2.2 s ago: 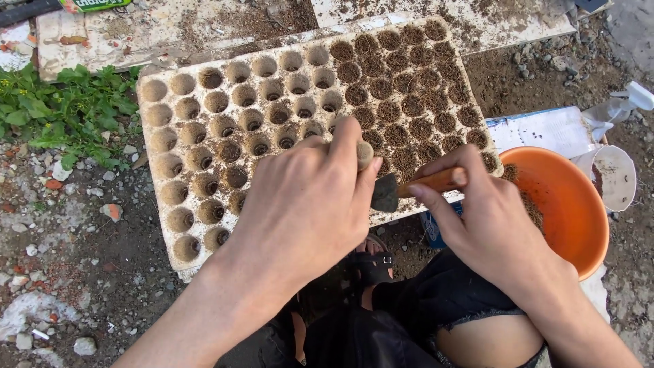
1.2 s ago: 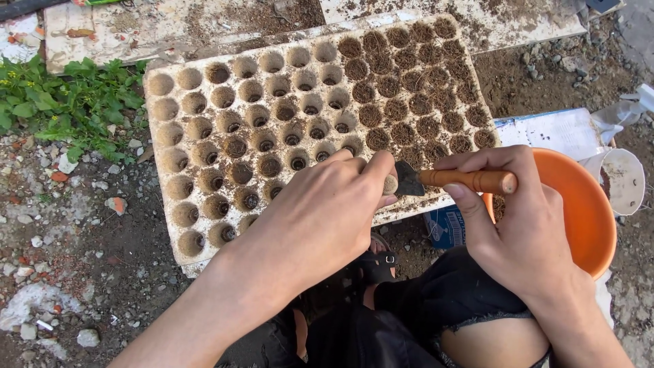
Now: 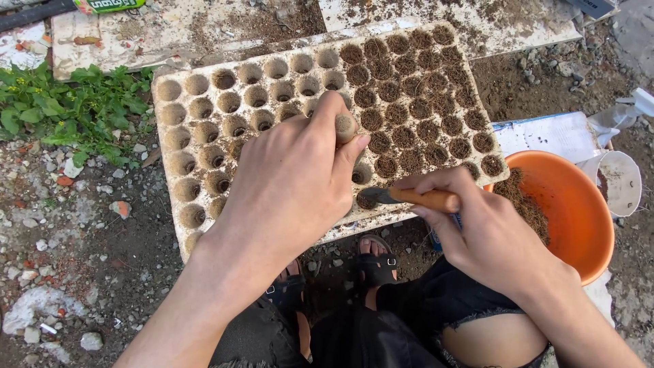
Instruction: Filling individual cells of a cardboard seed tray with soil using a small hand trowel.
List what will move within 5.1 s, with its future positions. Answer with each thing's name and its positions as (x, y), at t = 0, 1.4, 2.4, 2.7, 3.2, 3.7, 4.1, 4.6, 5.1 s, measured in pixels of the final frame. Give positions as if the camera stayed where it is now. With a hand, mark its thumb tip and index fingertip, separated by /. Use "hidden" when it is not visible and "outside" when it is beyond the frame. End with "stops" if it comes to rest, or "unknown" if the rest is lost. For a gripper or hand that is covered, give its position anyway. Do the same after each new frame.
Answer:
small trowel with orange wooden handle: (406, 196) (402, 198) (402, 215) (406, 209) (405, 197) (448, 195) (619, 199) (544, 189) (538, 184)
small trowel with pale wooden handle: (344, 135) (352, 137) (353, 140) (353, 141) (354, 145) (360, 149) (355, 175) (308, 171) (295, 168)
left hand: (348, 135)/(338, 134) (357, 142)/(350, 136) (360, 143)/(351, 146) (360, 146)/(348, 150) (365, 149)/(353, 154) (366, 152)/(355, 161) (351, 179)/(355, 175) (301, 168)/(305, 158) (287, 163)/(290, 156)
right hand: (433, 214)/(436, 188) (416, 212)/(416, 197) (411, 230)/(413, 224) (417, 218)/(413, 210) (413, 215)/(423, 193) (449, 199)/(483, 185) (637, 212)/outside (548, 209)/(548, 190) (544, 202)/(534, 180)

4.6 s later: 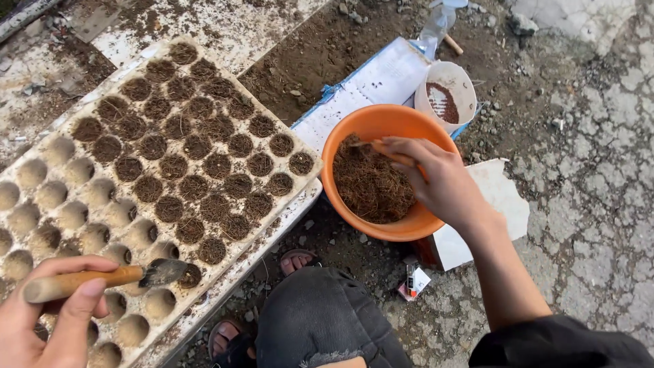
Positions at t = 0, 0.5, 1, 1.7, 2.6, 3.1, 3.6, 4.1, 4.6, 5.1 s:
small trowel with orange wooden handle: (386, 150) (387, 142) (413, 139) (407, 138) (407, 147) (434, 138) (298, 179) (253, 205) (246, 214) (225, 232)
small trowel with pale wooden handle: (114, 278) (109, 277) (115, 279) (118, 277) (121, 274) (122, 267) (94, 282) (98, 293) (140, 260) (137, 267)
left hand: (98, 284)/(103, 268) (90, 280)/(94, 270) (102, 286)/(110, 271) (98, 288)/(109, 273) (101, 284)/(110, 267) (104, 275)/(117, 268) (97, 264)/(95, 293) (103, 271)/(95, 304) (141, 258)/(143, 260) (141, 264)/(141, 275)
right hand: (399, 167)/(388, 150) (400, 157)/(381, 140) (423, 138)/(421, 136) (424, 126)/(420, 132) (427, 132)/(422, 141) (468, 123)/(456, 130) (323, 153)/(317, 155) (256, 191)/(265, 187) (255, 199)/(262, 199) (231, 222)/(236, 211)

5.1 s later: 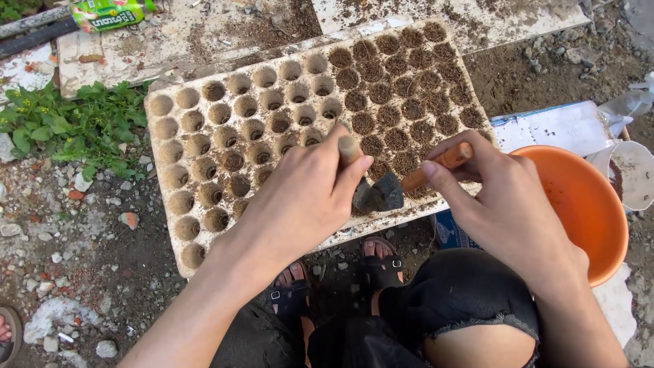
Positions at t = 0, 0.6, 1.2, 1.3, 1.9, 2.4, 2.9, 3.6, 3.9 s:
small trowel with orange wooden handle: (420, 177) (427, 190) (417, 195) (433, 185) (431, 183) (402, 212) (437, 199) (420, 204) (410, 198)
small trowel with pale wooden handle: (355, 169) (356, 167) (362, 165) (361, 164) (332, 141) (331, 138) (342, 158) (343, 157) (345, 164)
left hand: (361, 168)/(352, 177) (363, 164)/(354, 176) (367, 170)/(361, 171) (364, 170)/(359, 175) (342, 147)/(337, 137) (343, 143)/(331, 110) (349, 160)/(342, 172) (351, 157)/(343, 168) (351, 163)/(344, 175)
right hand: (437, 170)/(437, 165) (442, 196)/(452, 181) (436, 212)/(440, 184) (455, 199)/(459, 172) (461, 217)/(450, 185) (427, 246)/(411, 225) (469, 230)/(458, 199) (454, 235)/(437, 206) (432, 221)/(419, 191)

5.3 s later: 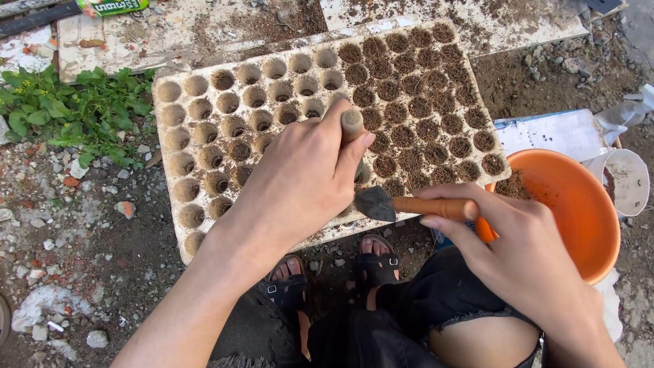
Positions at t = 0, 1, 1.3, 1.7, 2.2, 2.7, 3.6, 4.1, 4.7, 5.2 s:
small trowel with orange wooden handle: (413, 205) (407, 209) (406, 205) (436, 199) (416, 212) (419, 215) (397, 208) (405, 197) (413, 196) (417, 190)
small trowel with pale wooden handle: (354, 140) (345, 135) (347, 138) (358, 158) (354, 153) (355, 150) (341, 141) stops
left hand: (361, 140)/(354, 140) (355, 135)/(349, 146) (355, 137)/(350, 129) (365, 154)/(357, 174) (358, 148)/(354, 165) (360, 153)/(357, 165) (348, 131)/(343, 147) (351, 131)/(346, 148) stops
right hand: (432, 227)/(432, 195) (436, 242)/(407, 211) (432, 234)/(411, 211) (466, 225)/(454, 204) (446, 243)/(436, 223) (446, 246)/(437, 225) (421, 233)/(399, 206) (436, 222)/(406, 190) (450, 221)/(415, 189) (449, 222)/(426, 186)

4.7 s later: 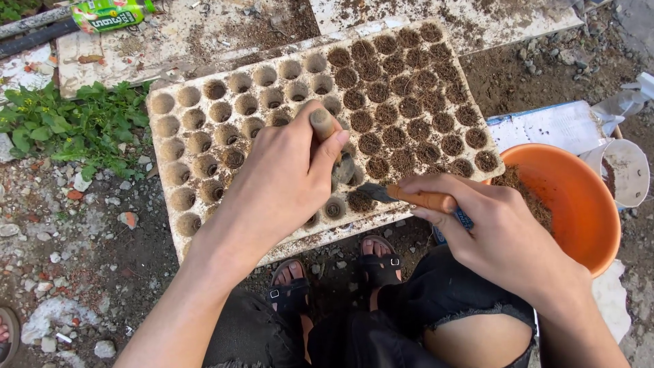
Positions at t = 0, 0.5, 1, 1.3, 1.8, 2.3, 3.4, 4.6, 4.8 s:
small trowel with orange wooden handle: (405, 195) (408, 190) (401, 203) (407, 199) (422, 196) (420, 195) (409, 211) (404, 206) (402, 207)
small trowel with pale wooden handle: (333, 147) (334, 145) (339, 145) (338, 148) (353, 164) (361, 168) (348, 149) (338, 146) (338, 146)
left hand: (341, 138)/(336, 153) (344, 136)/(339, 152) (348, 138)/(341, 154) (345, 141)/(341, 158) (359, 162)/(353, 177) (366, 169)/(361, 182) (354, 151)/(349, 156) (357, 126)/(340, 147) (355, 130)/(338, 149)
right hand: (442, 219)/(406, 188) (442, 220)/(417, 185) (412, 218)/(391, 198) (431, 221)/(408, 196) (452, 228)/(440, 190) (439, 217)/(433, 194) (439, 234)/(416, 207) (421, 226)/(406, 206) (417, 225)/(405, 208)

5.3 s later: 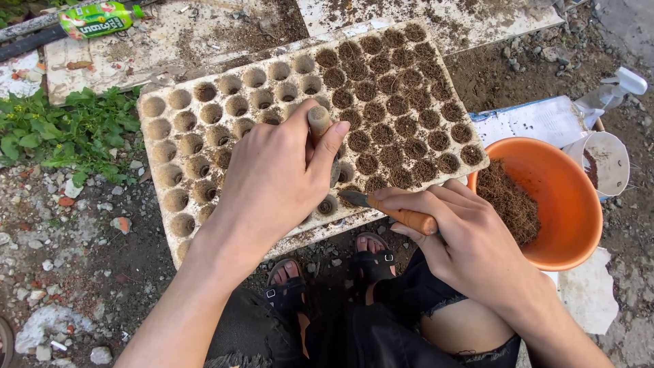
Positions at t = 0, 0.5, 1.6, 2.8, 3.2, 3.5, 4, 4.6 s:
small trowel with orange wooden handle: (385, 208) (379, 208) (378, 207) (389, 196) (414, 184) (400, 186) (400, 185) (397, 191)
small trowel with pale wooden handle: (326, 144) (326, 139) (328, 138) (330, 145) (345, 154) (345, 157) (334, 144) (331, 146)
left hand: (340, 129)/(329, 149) (341, 125)/(329, 145) (342, 125)/(321, 107) (344, 136)/(329, 156) (353, 154)/(340, 168) (352, 158)/(339, 171) (343, 130)/(332, 150) (341, 132)/(330, 155)
right hand: (411, 230)/(385, 203) (387, 222)/(379, 199) (381, 227)/(377, 198) (402, 209)/(391, 197) (430, 193)/(428, 176) (408, 200)/(404, 185) (412, 205)/(404, 178) (407, 202)/(399, 189)

